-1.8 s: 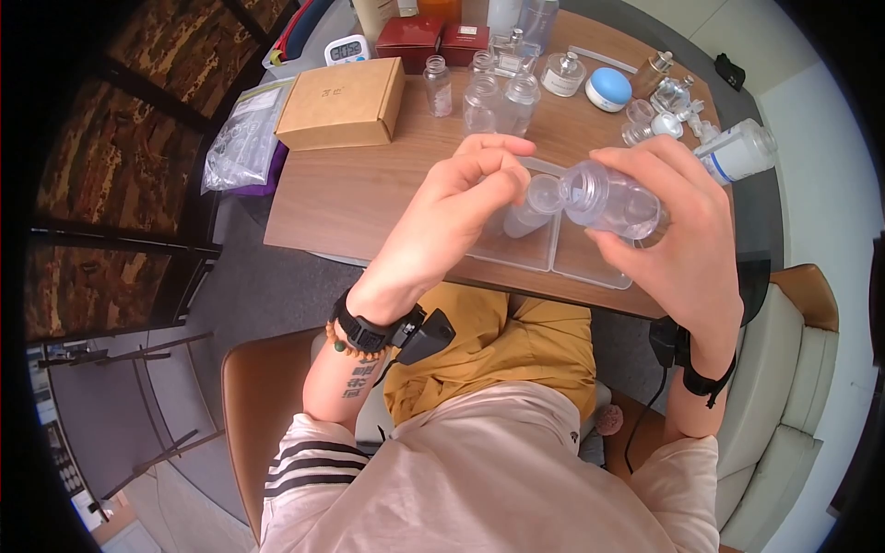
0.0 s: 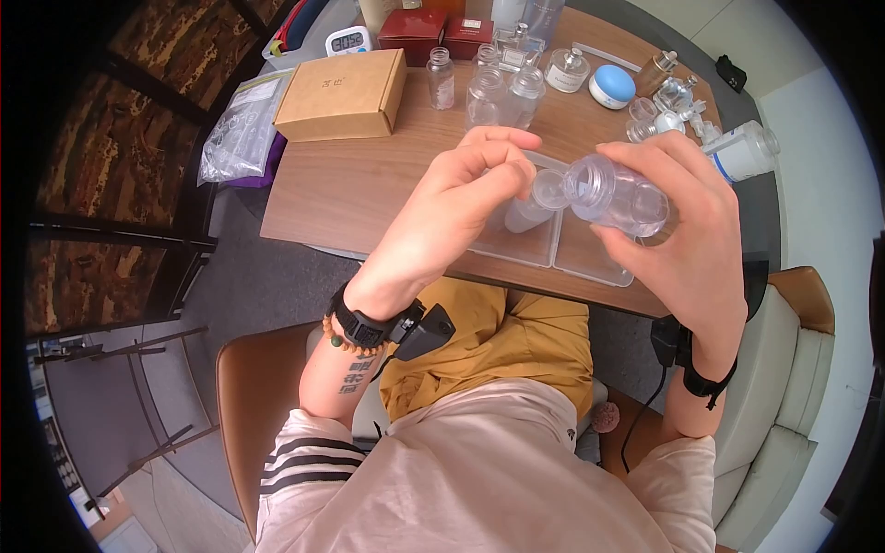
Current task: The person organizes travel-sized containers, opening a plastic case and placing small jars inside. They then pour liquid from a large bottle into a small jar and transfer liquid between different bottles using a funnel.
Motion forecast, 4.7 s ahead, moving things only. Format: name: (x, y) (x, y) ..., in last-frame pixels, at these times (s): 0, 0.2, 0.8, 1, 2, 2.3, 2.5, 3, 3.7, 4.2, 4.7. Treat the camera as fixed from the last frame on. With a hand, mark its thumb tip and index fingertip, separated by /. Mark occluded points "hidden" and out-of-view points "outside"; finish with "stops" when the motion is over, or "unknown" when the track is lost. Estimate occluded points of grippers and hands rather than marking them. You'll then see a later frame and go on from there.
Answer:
clear wide bottle with blue label: hidden (617, 195) (620, 196) (619, 196) (608, 211) (619, 229) (617, 229) (606, 227) stops
small translucent funnel: (550, 188) (550, 188) (552, 188) (552, 188) (547, 189) (545, 190) (545, 192) (543, 191) (547, 181) (546, 179) (530, 180)
left hand: (521, 171)/(521, 201) (522, 171)/(520, 200) (523, 172)/(522, 201) (523, 172)/(522, 201) (518, 170)/(517, 200) (516, 168)/(515, 201) (516, 173)/(512, 203) (512, 175)/(511, 202) (516, 165)/(514, 194) (512, 163)/(515, 190) (495, 161)/(497, 195)

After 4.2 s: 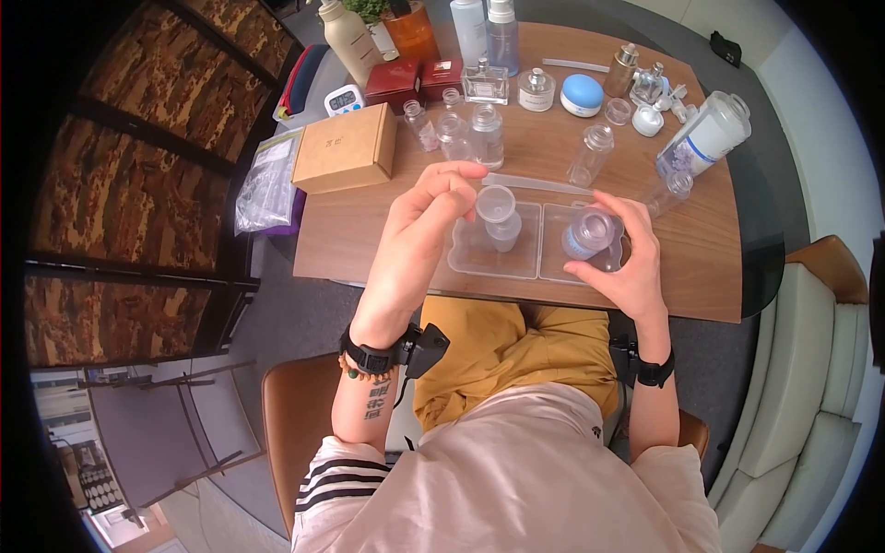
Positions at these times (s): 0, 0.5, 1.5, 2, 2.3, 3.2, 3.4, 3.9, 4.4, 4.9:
small translucent funnel: (495, 203) (478, 207) (479, 209) (449, 212) (434, 216) (467, 219) stops
frosted plastic travel bottle: (505, 232) (505, 232) (505, 232) (505, 232) (505, 232) (545, 163) (547, 131) (525, 141) stops
left hand: (463, 196)/(471, 218) (445, 198)/(456, 225) (447, 200)/(455, 224) (420, 205)/(432, 229) (406, 210)/(426, 222) (448, 222)/(450, 239) (454, 230)/(456, 240) stops
right hand: (572, 265)/(598, 195) (568, 269)/(608, 191) (568, 271)/(618, 195) (498, 260)/(500, 163) (499, 253)/(503, 163) (553, 172)/(523, 76) (561, 127)/(524, 63) (536, 137)/(507, 90) (528, 137)/(500, 90) (505, 121)/(503, 96)

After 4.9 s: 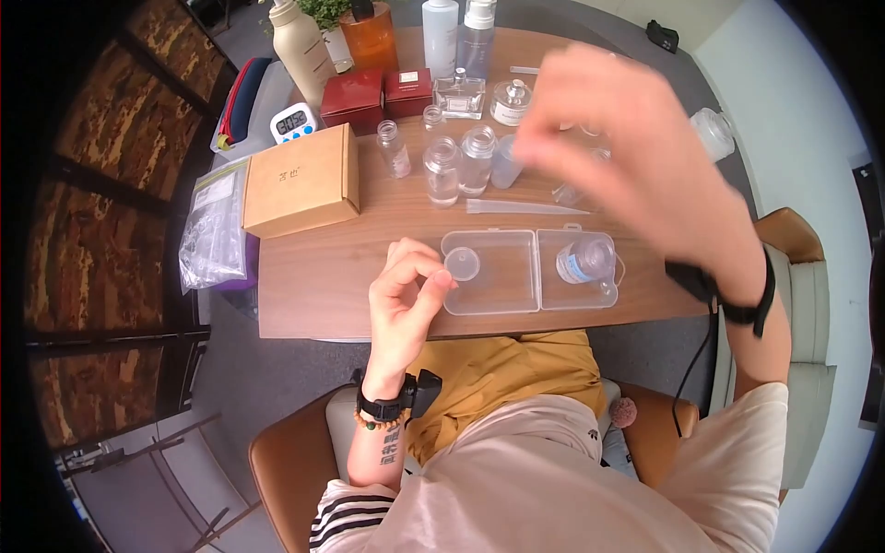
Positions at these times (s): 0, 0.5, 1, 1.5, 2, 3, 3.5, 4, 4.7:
bluish clear travel bottle: (655, 206) (655, 206) (655, 206) (655, 206) (655, 206) (633, 167) (563, 131) stops
tall clear travel bottle: (574, 187) (574, 187) (574, 187) (574, 187) (574, 187) (574, 187) (574, 187) (574, 187) (601, 156)
left hand: (450, 277)/(451, 286) (486, 303)/(482, 306) (485, 301)/(480, 296) (462, 286)/(460, 288) (453, 277)/(448, 281) (449, 271)/(442, 283) unknown
right hand: (537, 159)/(536, 130) (534, 308)/(509, 265) (532, 309)/(525, 282) (511, 295)/(502, 264) (654, 164)/(642, 117) (651, 179)/(639, 150) (585, 139)/(555, 109) (629, 128)/(597, 90) (602, 157)/(609, 133)

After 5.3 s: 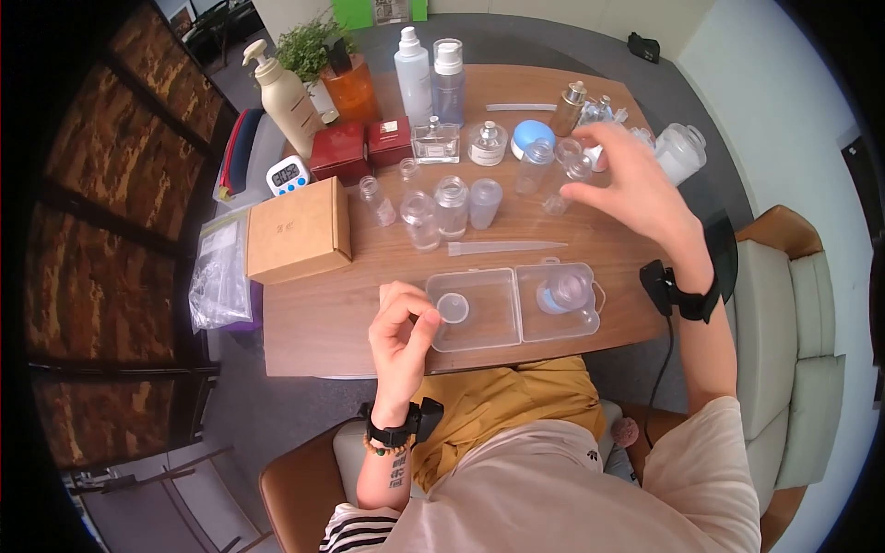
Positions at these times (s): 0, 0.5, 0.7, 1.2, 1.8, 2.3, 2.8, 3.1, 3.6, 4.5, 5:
small translucent funnel: (452, 307) (456, 308) (457, 307) (461, 302) (428, 296) (428, 294) (427, 296) (426, 296) (425, 295) (469, 296) (481, 302)
small clear vial: (378, 200) (378, 200) (376, 207) (338, 192) (478, 314) stops
left hand: (437, 310)/(437, 322) (439, 315)/(437, 321) (438, 315)/(437, 321) (442, 312)/(441, 317) (413, 304)/(417, 315) (416, 304)/(420, 314) (417, 305)/(421, 316) (413, 304)/(418, 318) (414, 304)/(418, 318) (440, 301)/(452, 320) (450, 304)/(457, 325)
right hand: (571, 179)/(582, 150) (371, 194)/(357, 171) (388, 202)/(367, 180) (360, 182)/(340, 161) (505, 321)/(498, 311) (492, 316)/(487, 307) (527, 434)/(546, 420) (580, 483)/(618, 467) (617, 471)/(650, 459) (550, 313)/(574, 255) (551, 315)/(566, 267)

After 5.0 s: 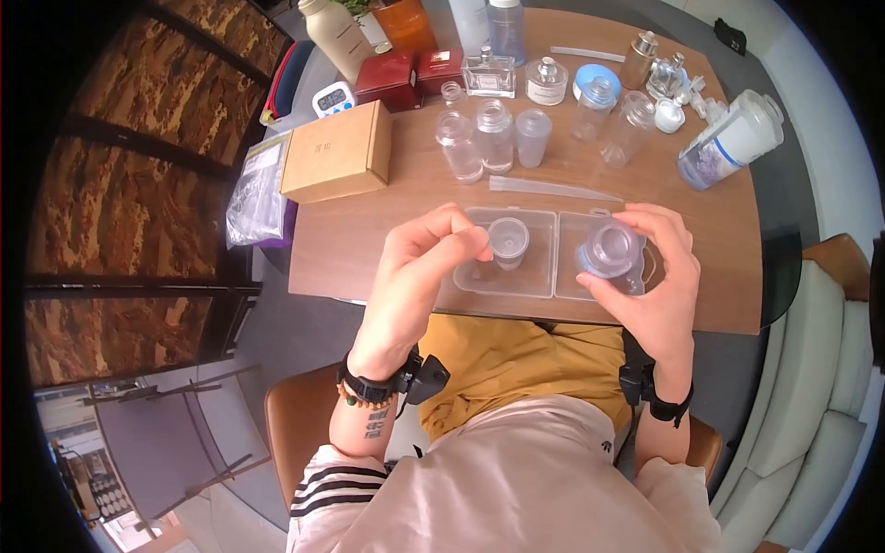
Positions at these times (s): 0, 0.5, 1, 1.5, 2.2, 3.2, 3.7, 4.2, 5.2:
clear wide bottle with blue label: (610, 250) (569, 244) (575, 241) (573, 233) stops
right hand: (593, 275)/(618, 220) (573, 269)/(559, 204) (578, 267)/(560, 200) (583, 263)/(553, 194) (585, 260)/(547, 191) (592, 262)/(548, 191) (593, 259)/(546, 190) stops

